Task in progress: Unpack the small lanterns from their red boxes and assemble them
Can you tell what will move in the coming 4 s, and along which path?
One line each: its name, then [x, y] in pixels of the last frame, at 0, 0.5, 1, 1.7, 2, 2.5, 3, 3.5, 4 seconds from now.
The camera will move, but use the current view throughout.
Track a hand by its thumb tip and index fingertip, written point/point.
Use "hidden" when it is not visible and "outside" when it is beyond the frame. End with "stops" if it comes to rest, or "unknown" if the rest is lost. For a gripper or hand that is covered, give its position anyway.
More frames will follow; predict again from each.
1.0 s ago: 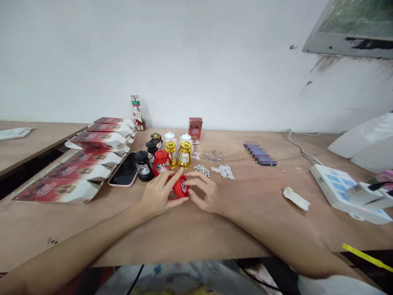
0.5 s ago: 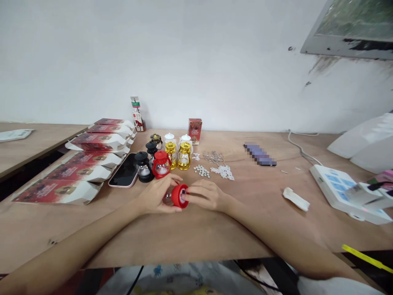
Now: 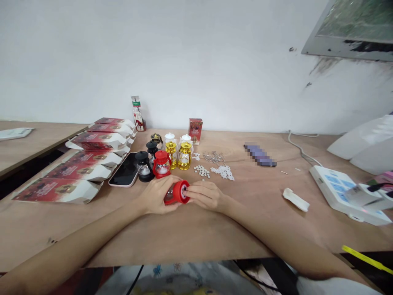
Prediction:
red mini lantern: [176, 193] [176, 194] [176, 193] [181, 186] [193, 174] [186, 152] [181, 156] [183, 163] [181, 168]
left hand: [179, 202]/[182, 185] [178, 202]/[183, 187] [179, 201]/[183, 186] [180, 191]/[179, 183] [186, 178]/[185, 169] [192, 163]/[192, 170] [192, 166]/[194, 168] [185, 184]/[204, 182] [161, 173]/[149, 154]
right hand: [188, 201]/[184, 194] [187, 202]/[184, 196] [189, 198]/[184, 196] [191, 183]/[189, 186] [198, 178]/[193, 179] [187, 191]/[179, 183] [188, 185]/[186, 183] [195, 174]/[193, 170] [172, 178]/[196, 149]

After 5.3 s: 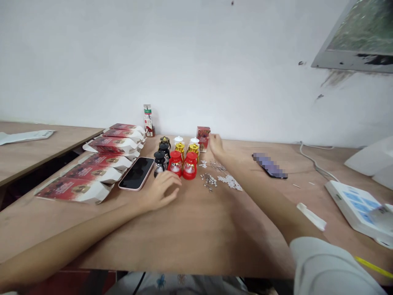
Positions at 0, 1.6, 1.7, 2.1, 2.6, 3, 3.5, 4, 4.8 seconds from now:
red lantern box: hidden [188, 187] [187, 186] [189, 187] [144, 155] [166, 121] [174, 131] [171, 131] [167, 146]
bronze mini lantern: hidden hidden hidden hidden [208, 163] [185, 190] [182, 191] stops
left hand: [177, 190]/[181, 184] [178, 185]/[180, 182] [177, 184]/[179, 182] [183, 200]/[175, 181] [138, 167]/[119, 148] [184, 145]/[142, 75] [186, 143]/[177, 121] [178, 145]/[179, 120] [174, 160]/[183, 134]

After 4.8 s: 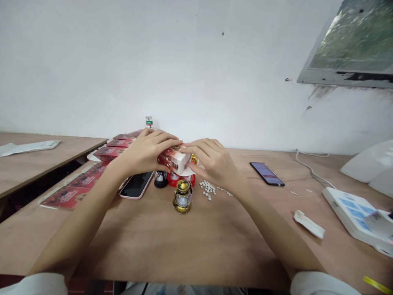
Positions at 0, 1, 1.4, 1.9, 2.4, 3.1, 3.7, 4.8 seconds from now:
red lantern box: [168, 155] [94, 166] [103, 167] [103, 167] [101, 164] stops
left hand: [174, 168]/[183, 144] [105, 168]/[99, 153] [107, 173]/[110, 155] [104, 166]/[107, 144] [161, 220]/[168, 192] [185, 208]/[184, 193] [184, 208]/[182, 190] [178, 195]/[182, 193]
right hand: [190, 159]/[181, 154] [230, 151]/[220, 139] [231, 155]/[220, 139] [229, 156]/[219, 140] unknown

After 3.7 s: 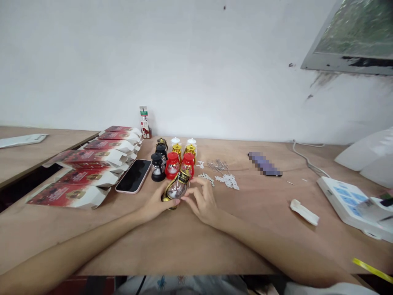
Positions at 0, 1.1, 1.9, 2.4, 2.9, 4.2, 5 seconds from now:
bronze mini lantern: [176, 188] [182, 195] [175, 201] [168, 192] [169, 199] [175, 204] [172, 202]
left hand: [182, 202]/[179, 183] [176, 189]/[180, 186] [179, 206]/[176, 188] [176, 201]/[171, 182] [176, 204]/[174, 185] [175, 202]/[181, 192] [171, 201]/[179, 191]
right hand: [185, 196]/[185, 196] [206, 184]/[201, 186] [229, 160]/[226, 162] [216, 169]/[218, 163] [216, 165]/[220, 158] [183, 206]/[183, 208] [204, 162]/[201, 163]

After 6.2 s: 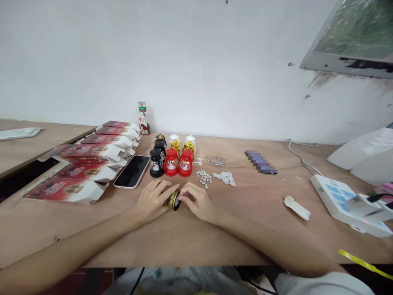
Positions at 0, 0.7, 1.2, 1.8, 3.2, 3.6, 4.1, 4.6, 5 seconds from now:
bronze mini lantern: [172, 199] [175, 196] [170, 190] [171, 192] [174, 199] [174, 196] [171, 190] [159, 178] [151, 171]
left hand: [171, 197]/[178, 186] [174, 195]/[179, 183] [169, 190]/[175, 177] [168, 192]/[176, 179] [176, 199]/[179, 187] [174, 195]/[178, 184] [170, 187]/[180, 181] [167, 182]/[178, 180] [162, 180]/[166, 182]

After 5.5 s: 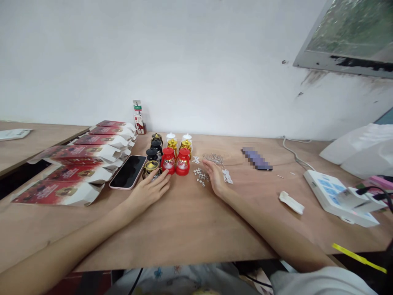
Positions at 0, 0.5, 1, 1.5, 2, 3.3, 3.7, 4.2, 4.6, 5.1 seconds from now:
red mini lantern: [182, 162] [182, 162] [183, 162] [189, 190] [176, 193] [191, 223] [189, 214] [178, 184] [182, 182] [184, 179]
bronze mini lantern: [151, 172] [150, 174] [150, 174] [150, 174] [150, 174] [149, 176] [182, 170] [186, 160] stops
left hand: [157, 187]/[171, 185] [167, 203]/[183, 195] [177, 224]/[192, 204] [174, 199]/[185, 194] [182, 204]/[180, 186] [191, 233]/[199, 206] [191, 223]/[195, 202] [185, 194]/[183, 177] [187, 186]/[189, 176] [188, 192]/[189, 172]

